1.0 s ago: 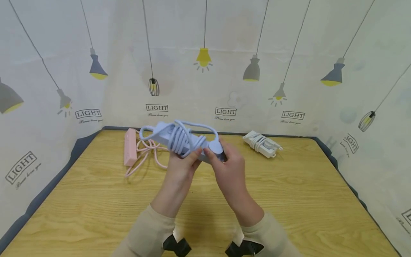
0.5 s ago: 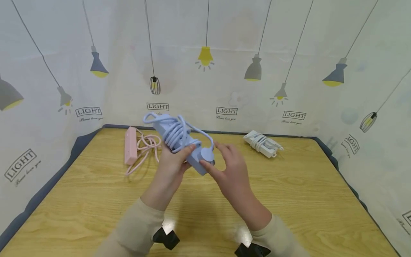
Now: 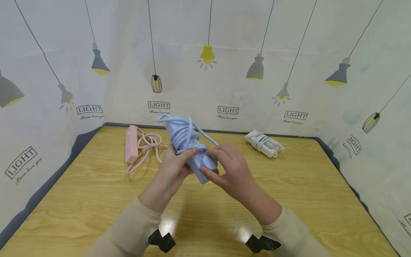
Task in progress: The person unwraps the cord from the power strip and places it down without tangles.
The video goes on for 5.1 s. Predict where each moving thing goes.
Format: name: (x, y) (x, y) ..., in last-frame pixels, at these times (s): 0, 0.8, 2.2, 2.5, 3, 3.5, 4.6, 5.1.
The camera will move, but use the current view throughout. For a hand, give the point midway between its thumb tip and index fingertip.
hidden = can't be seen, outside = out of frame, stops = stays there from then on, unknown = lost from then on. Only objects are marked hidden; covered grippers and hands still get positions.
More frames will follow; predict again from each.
light blue power strip with cord: (190, 146) (202, 159) (191, 151) (188, 148) (183, 140) (180, 137) (185, 123) (185, 124)
left hand: (193, 141) (207, 152) (186, 136) (185, 137) (188, 134) (185, 130) (190, 116) (189, 116)
right hand: (204, 160) (207, 169) (218, 170) (215, 172) (213, 182) (214, 183) (202, 185) (206, 164)

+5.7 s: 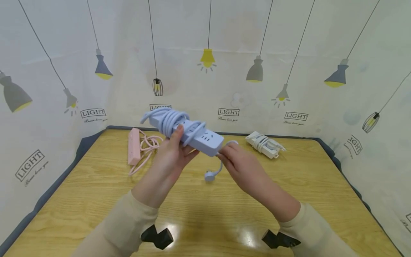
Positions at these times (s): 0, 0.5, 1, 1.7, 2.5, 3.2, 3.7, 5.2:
light blue power strip with cord: (186, 132) (185, 137) (170, 130) (166, 132) (165, 141) (152, 145) (144, 143) (148, 146)
left hand: (187, 126) (188, 132) (174, 128) (168, 127) (167, 136) (157, 142) (146, 137) (152, 143)
right hand: (218, 155) (228, 147) (235, 145) (238, 152) (254, 151) (270, 144) (275, 145) (302, 143)

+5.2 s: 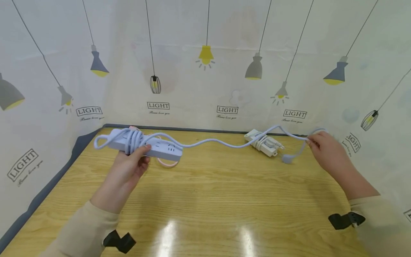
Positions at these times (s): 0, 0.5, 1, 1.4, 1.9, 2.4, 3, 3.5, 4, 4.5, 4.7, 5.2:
light blue power strip with cord: (145, 145) (160, 147) (177, 147) (183, 149) (185, 149) (190, 150) (202, 153) (206, 155) (210, 156) (210, 161) (210, 163) (207, 167)
left hand: (150, 142) (164, 143) (181, 147) (185, 145) (187, 144) (193, 146) (203, 151) (207, 156) (196, 157) (185, 153) (192, 159) (201, 167)
right hand: (302, 141) (300, 144) (285, 159) (272, 167) (254, 185) (243, 181) (214, 157) (207, 155) (210, 159) (208, 163) (208, 163) (204, 167)

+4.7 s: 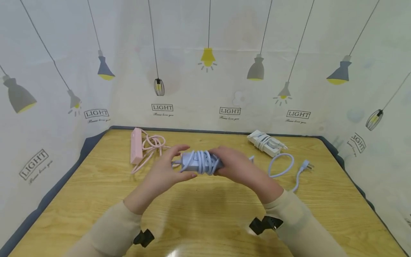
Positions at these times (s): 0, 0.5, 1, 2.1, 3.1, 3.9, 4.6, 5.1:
light blue power strip with cord: (211, 162) (209, 167) (207, 166) (197, 141) (218, 166) (213, 182) (207, 164) (201, 157)
left hand: (194, 159) (203, 166) (205, 166) (189, 146) (206, 160) (204, 177) (198, 166) (193, 159)
right hand: (210, 163) (206, 167) (203, 167) (195, 166) (209, 156) (222, 162) (221, 168) (226, 172)

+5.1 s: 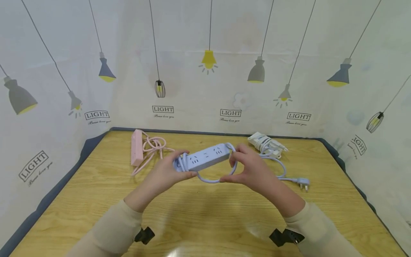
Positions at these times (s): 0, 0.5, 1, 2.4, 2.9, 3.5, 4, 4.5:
light blue power strip with cord: (202, 158) (199, 151) (205, 169) (196, 151) (203, 148) (208, 147) (206, 143) (212, 162)
left hand: (193, 160) (191, 152) (196, 167) (187, 155) (196, 154) (198, 156) (194, 151) (197, 162)
right hand: (227, 173) (225, 176) (238, 163) (235, 154) (204, 158) (202, 162) (211, 160) unknown

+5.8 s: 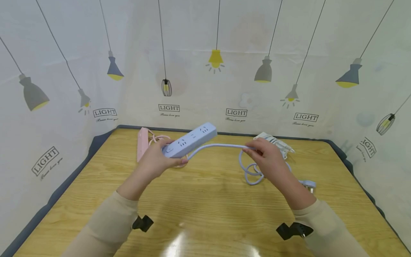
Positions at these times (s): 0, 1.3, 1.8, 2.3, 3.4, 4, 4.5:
light blue power strip with cord: (189, 141) (209, 144) (214, 149) (225, 164) (249, 153) (258, 142) (266, 138)
left hand: (183, 150) (198, 152) (205, 154) (213, 164) (200, 150) (208, 158) (196, 155)
right hand: (242, 149) (241, 142) (221, 154) (217, 165) (244, 154) (255, 143) (262, 139)

